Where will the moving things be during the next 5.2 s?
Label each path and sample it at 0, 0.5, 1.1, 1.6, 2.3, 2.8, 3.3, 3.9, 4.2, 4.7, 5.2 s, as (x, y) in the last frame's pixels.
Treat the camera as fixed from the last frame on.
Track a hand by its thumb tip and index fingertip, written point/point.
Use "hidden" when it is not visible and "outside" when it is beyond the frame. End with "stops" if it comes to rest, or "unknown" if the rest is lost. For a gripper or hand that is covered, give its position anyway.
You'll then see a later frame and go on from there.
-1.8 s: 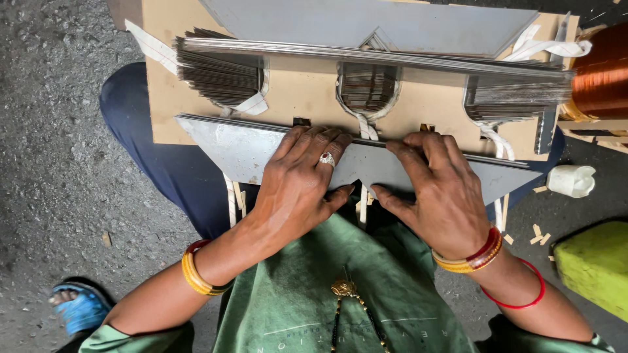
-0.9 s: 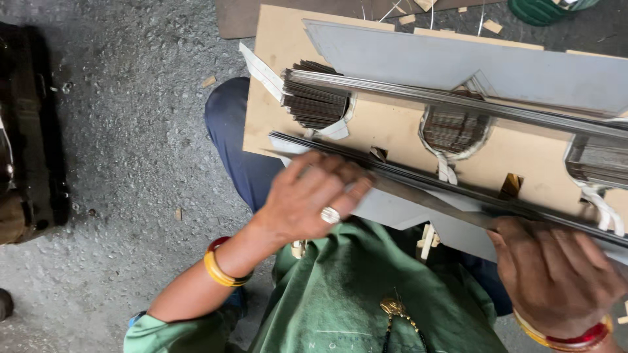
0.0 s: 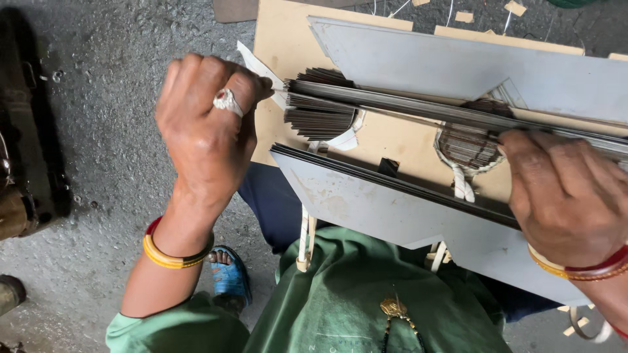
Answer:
grey notched steel lamination sheet: (461, 122) (477, 132) (485, 128) (484, 131) (492, 132) (493, 148) hidden hidden hidden hidden hidden
grey notched steel lamination sheet: (446, 222) (446, 222) (446, 222) (446, 222) (446, 222) (446, 222) (446, 222) (450, 219) (490, 163) (495, 153) (505, 139)
left hand: (249, 93)/(253, 89) (277, 116)/(280, 98) (331, 109)/(332, 106) (335, 120)/(347, 108) (359, 127)/(366, 118) (374, 171)/(390, 140) (417, 261)/(431, 213) (423, 228)/(463, 212) (510, 175)/(580, 161) (518, 168)/(597, 152) (526, 164)/(587, 143)
right hand: (515, 147)/(511, 132) (558, 151)/(570, 148) (566, 145)/(573, 155) (581, 156)/(569, 158) (580, 152)/(566, 149) (511, 227)/(532, 197) (454, 266)/(484, 224) (627, 281)/(619, 269) outside outside outside

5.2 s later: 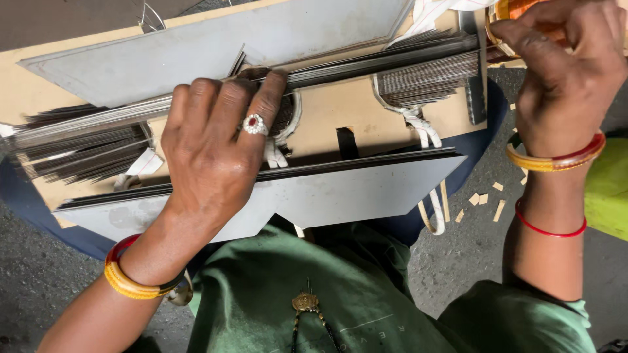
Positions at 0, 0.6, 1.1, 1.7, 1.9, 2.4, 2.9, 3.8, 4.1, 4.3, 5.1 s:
grey notched steel lamination sheet: (275, 90) (262, 91) (265, 83) (265, 82) (266, 82) (268, 80) (263, 88) (275, 121) (270, 109) (268, 109) (262, 93)
left hand: (260, 108)/(274, 68) (223, 109)/(223, 95) (231, 108)/(228, 93) (224, 118)/(223, 102) (227, 114)/(224, 94) (227, 106)/(228, 90) (219, 107)/(219, 96) (238, 86)/(228, 84) (233, 87)/(230, 73) (234, 102)/(226, 79) (180, 112)/(180, 94)
right hand: (545, 46)/(512, 36) (502, 65)/(479, 61) (511, 73)/(493, 68) (508, 71)/(495, 64) (501, 74)/(492, 65) (491, 76)/(490, 60) (452, 79)/(455, 55) (450, 86)/(442, 83) (447, 67)/(441, 73) (446, 60)/(438, 64) (438, 62)/(427, 54)

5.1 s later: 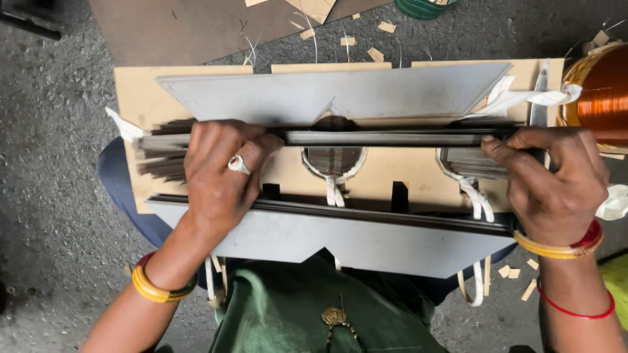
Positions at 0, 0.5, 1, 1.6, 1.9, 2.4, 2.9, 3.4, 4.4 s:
grey notched steel lamination sheet: (327, 231) (327, 231) (327, 231) (327, 231) (327, 231) (327, 234) (329, 239) (300, 159) (312, 149)
left hand: (268, 152)/(275, 140) (238, 157)/(246, 154) (243, 159)/(248, 151) (261, 163)/(263, 155) (315, 274)/(305, 217) (314, 264)/(305, 217) (287, 255)/(296, 253) (121, 165)/(108, 155) (129, 169)/(128, 161)
right hand: (505, 153)/(496, 146) (494, 155)/(474, 154) (484, 149)/(473, 159) (476, 172)/(456, 163) (345, 269)/(355, 222) (335, 256)/(354, 221) (386, 253)/(401, 239) (407, 183)/(408, 171) (382, 154)/(397, 149)

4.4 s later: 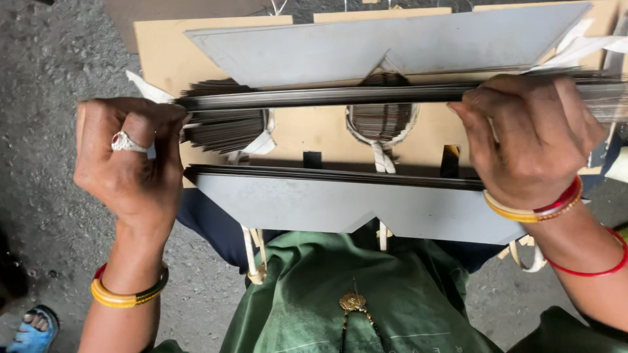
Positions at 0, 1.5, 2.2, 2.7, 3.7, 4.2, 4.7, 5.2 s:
grey notched steel lamination sheet: (378, 102) (385, 99) (392, 108) hidden hidden hidden hidden hidden
grey notched steel lamination sheet: (378, 200) (378, 200) (378, 200) (378, 200) (427, 148) (435, 102) (406, 100) (396, 97)
left hand: (169, 131)/(171, 121) (210, 120)/(218, 112) (298, 177)/(293, 130) (359, 233)/(351, 183) (396, 154)/(405, 142) (412, 112)/(438, 98) (384, 108)/(395, 98) (357, 106)/(365, 94)
right hand: (459, 105)/(480, 98) (505, 108)/(484, 105) (445, 169)/(451, 135) (389, 231)/(411, 183) outside outside (612, 125)/(599, 116) (607, 133)/(594, 122)

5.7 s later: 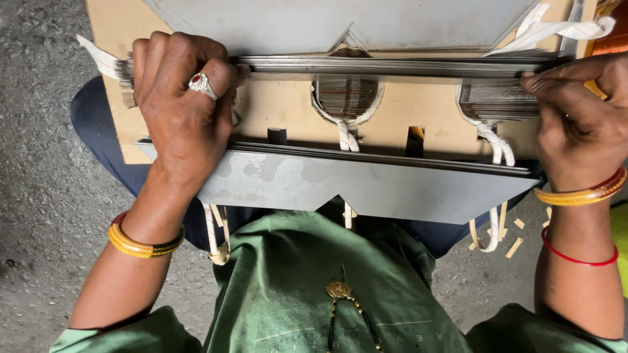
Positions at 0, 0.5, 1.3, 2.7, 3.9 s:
grey notched steel lamination sheet: (339, 179) (339, 179) (339, 179) (332, 166) (305, 87)
left hand: (229, 83)/(226, 83) (216, 98)/(221, 89) (293, 165)/(279, 112) (199, 165)/(200, 149) (74, 73)/(54, 72)
right hand: (549, 111)/(534, 97) (537, 108)/(522, 96) (460, 148)/(468, 119) (408, 194)/(409, 182) (394, 104)/(394, 97)

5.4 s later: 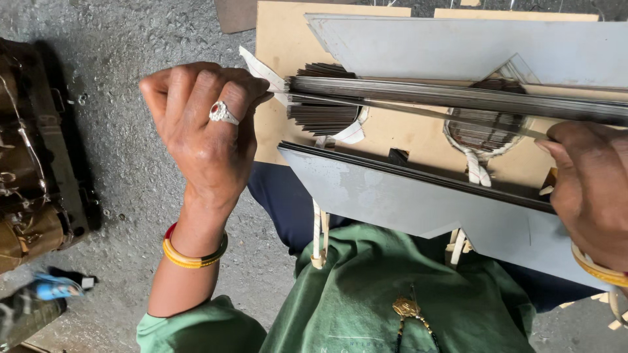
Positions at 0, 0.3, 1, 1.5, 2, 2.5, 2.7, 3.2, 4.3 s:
grey notched steel lamination sheet: (471, 122) (475, 113) (470, 128) (472, 127) (474, 125) (475, 125) (475, 124) (475, 123) (478, 104)
left hand: (252, 91)/(251, 82) (270, 95)/(239, 86) (300, 107)/(286, 102) (299, 106)/(285, 105) (299, 105)/(286, 102) (299, 106)/(285, 103) (299, 105)/(285, 102) (300, 105)/(286, 100) (297, 95)/(284, 87)
right hand: (565, 153)/(568, 142) (593, 191)/(585, 161) (565, 170)/(558, 166) (565, 169)/(557, 167) (567, 170)/(559, 167) (568, 168)/(558, 170) (565, 164)/(558, 167) (566, 162)/(562, 163) (564, 127)/(580, 114)

